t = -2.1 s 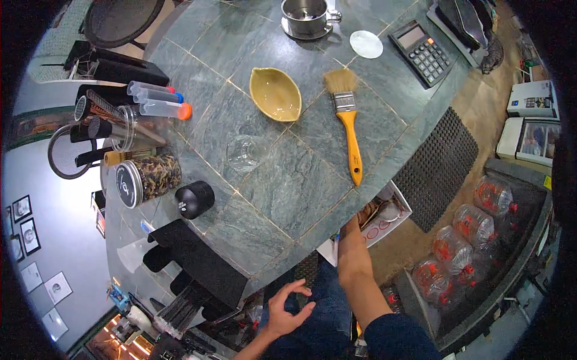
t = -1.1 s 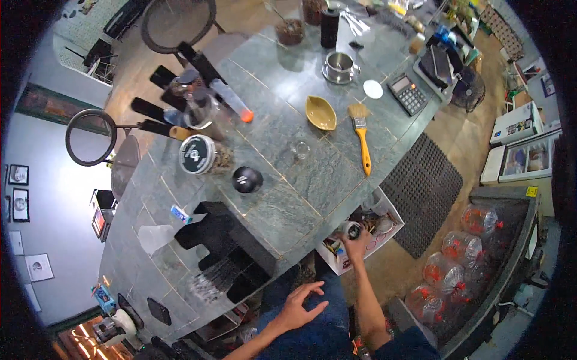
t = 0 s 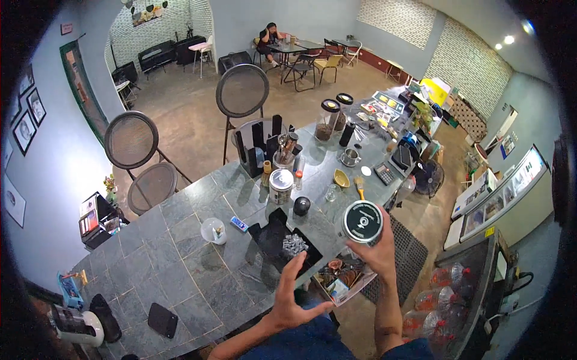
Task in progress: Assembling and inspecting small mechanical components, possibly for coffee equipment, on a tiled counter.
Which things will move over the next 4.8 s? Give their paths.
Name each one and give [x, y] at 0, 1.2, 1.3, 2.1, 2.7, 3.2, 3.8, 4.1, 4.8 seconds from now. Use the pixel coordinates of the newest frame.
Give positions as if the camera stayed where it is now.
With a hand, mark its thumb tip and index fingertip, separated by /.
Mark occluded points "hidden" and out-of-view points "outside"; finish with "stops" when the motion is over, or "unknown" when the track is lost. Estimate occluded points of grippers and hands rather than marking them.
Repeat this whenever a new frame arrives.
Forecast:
dark-lidded glass jar of cinnamon sticks: [362, 223] [304, 174] [303, 175] [299, 178] stops
left hand: [331, 302]/[306, 259] [274, 227]/[255, 212] [286, 211]/[266, 190] [282, 197]/[268, 180] [276, 198]/[256, 182] [286, 167]/[285, 163] [355, 290]/[353, 292] [335, 311]/[335, 311] [329, 309]/[329, 306]
right hand: [343, 254]/[363, 211] [303, 194]/[304, 171] [304, 195]/[304, 172] [300, 195]/[301, 172] [317, 188]/[321, 169] [319, 178]/[319, 176] [358, 277]/[352, 280] [330, 293]/[333, 294] [333, 285]/[345, 285]

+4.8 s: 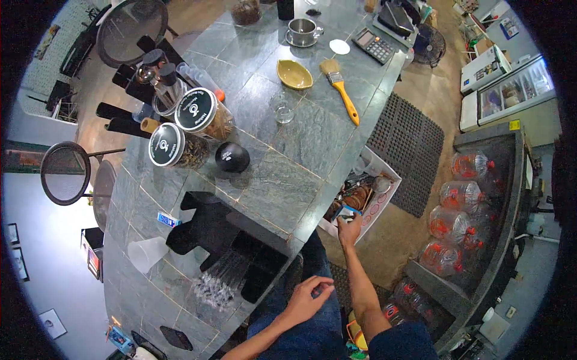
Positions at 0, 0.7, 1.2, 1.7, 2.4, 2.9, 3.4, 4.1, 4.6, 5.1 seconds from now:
pliers with green and yellow handles: hidden [314, 293] [314, 357] outside hidden hidden hidden hidden hidden hidden
copper cocktail strainer: hidden [338, 190] [338, 190] [338, 190] [338, 190] [338, 190] [338, 190] [338, 190] [336, 186] [348, 199]
left hand: [331, 289]/[330, 282] [321, 298]/[323, 278] [320, 357]/[307, 351] outside/[381, 359] [400, 323]/[398, 315] [386, 330]/[384, 321] [396, 352]/[398, 348] [369, 317]/[362, 297] [374, 290]/[361, 283] [345, 292]/[334, 284]
right hand: [338, 217]/[354, 211] [337, 309]/[331, 284] [332, 356]/[310, 353] [389, 359]/outside [340, 343]/[345, 342] [331, 342]/[338, 342] [393, 330]/[389, 328] [372, 308]/[358, 296] [340, 186]/[341, 181] [351, 195]/[359, 187]

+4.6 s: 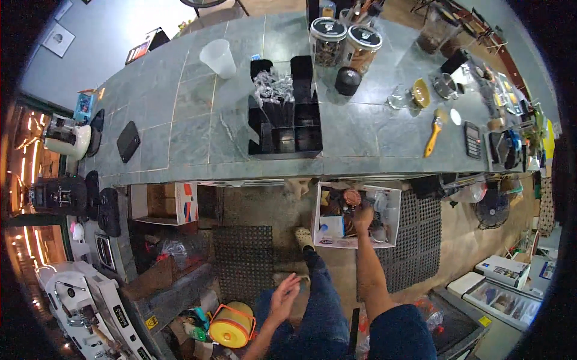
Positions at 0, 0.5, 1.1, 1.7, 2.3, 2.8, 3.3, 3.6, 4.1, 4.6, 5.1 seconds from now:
copper cocktail strainer: [352, 198] [355, 210] outside [352, 7] stops
thin bamboo scoop: hidden hidden hidden hidden hidden hidden hidden hidden [334, 230] [363, 201] [263, 85]
left hand: [296, 289]/[292, 275] [278, 264]/[275, 251] [229, 190]/[239, 170] [216, 98]/[226, 81] [286, 269]/[341, 213] [290, 237]/[304, 262] [294, 231]/[298, 231] [289, 237]/[289, 236] [315, 234]/[315, 235] [322, 221]/[302, 231] [209, 114]/[201, 126]
right hand: [352, 204]/[355, 203] [358, 211]/[366, 215] [424, 21]/[433, 20] [354, 14]/[360, 4] [303, 190]/[273, 151] [300, 270]/[317, 248] [333, 229]/[333, 233] [343, 233]/[341, 237] [340, 230]/[332, 232] [388, 187]/[375, 189] [397, 29]/[369, 22]

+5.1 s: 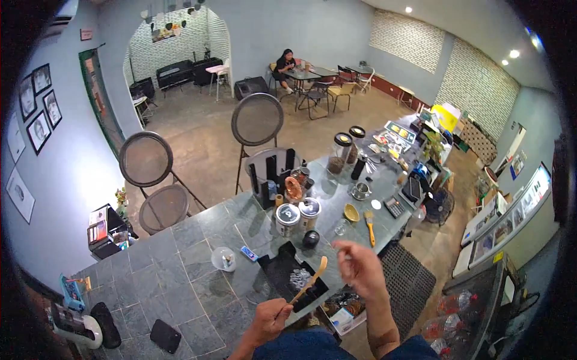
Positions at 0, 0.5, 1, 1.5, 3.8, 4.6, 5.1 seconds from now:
thin bamboo scoop: [307, 283] [313, 186] [298, 177] hidden hidden hidden hidden
flat wooden spatula: hidden hidden hidden hidden [346, 309] [297, 280] [324, 182]
left hand: [293, 307]/[285, 313] [274, 298]/[269, 278] [274, 302]/[264, 277] [289, 317]/[285, 291] [340, 318]/[337, 314] [303, 286]/[300, 283] [291, 281]/[285, 288]
right hand: [357, 245]/[342, 240] [326, 179]/[330, 172] [298, 175]/[301, 167] [329, 197]/[331, 188] [366, 295]/[380, 278] [295, 283]/[293, 280] [332, 177]/[334, 171]

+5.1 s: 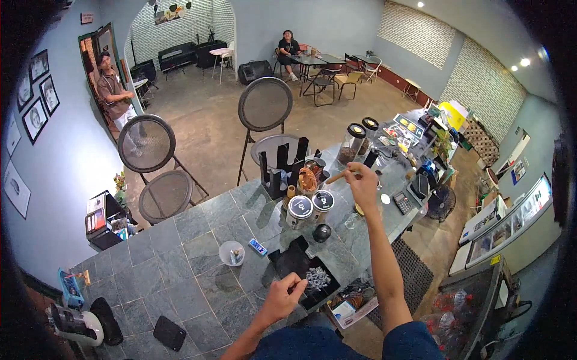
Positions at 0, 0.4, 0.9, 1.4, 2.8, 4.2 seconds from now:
flat wooden spatula: [338, 176] [318, 172] hidden hidden hidden hidden
long copper tongs: hidden hidden hidden hidden [405, 279] [312, 179]
left hand: [305, 281]/[298, 288] [293, 278]/[289, 282] [289, 279]/[285, 282] [364, 327]/[358, 327] [377, 311]/[378, 305] [308, 311]/[320, 304]
right hand: [347, 172]/[349, 165] [322, 169]/[325, 159] [322, 173]/[324, 165] [388, 272]/[387, 275] [439, 278]/[433, 278] [316, 175]/[324, 174]

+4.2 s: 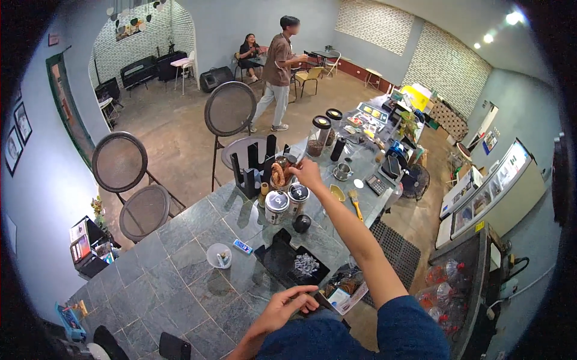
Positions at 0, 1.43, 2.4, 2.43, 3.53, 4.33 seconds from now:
long copper tongs: [288, 173] [314, 166] stops
steel cocktail strainer: hidden [350, 286] [313, 167] [309, 167] [287, 147] hidden
left hand: [306, 296]/[316, 288] [357, 288]/[352, 289] [369, 328]/[376, 305] [367, 328]/[374, 304] [346, 324]/[350, 296] [347, 321]/[351, 296]
right hand: [290, 169]/[298, 167] [353, 288]/[365, 282] [315, 168]/[314, 169] [310, 166]/[311, 169] [287, 133]/[290, 141] [283, 163]/[279, 151]

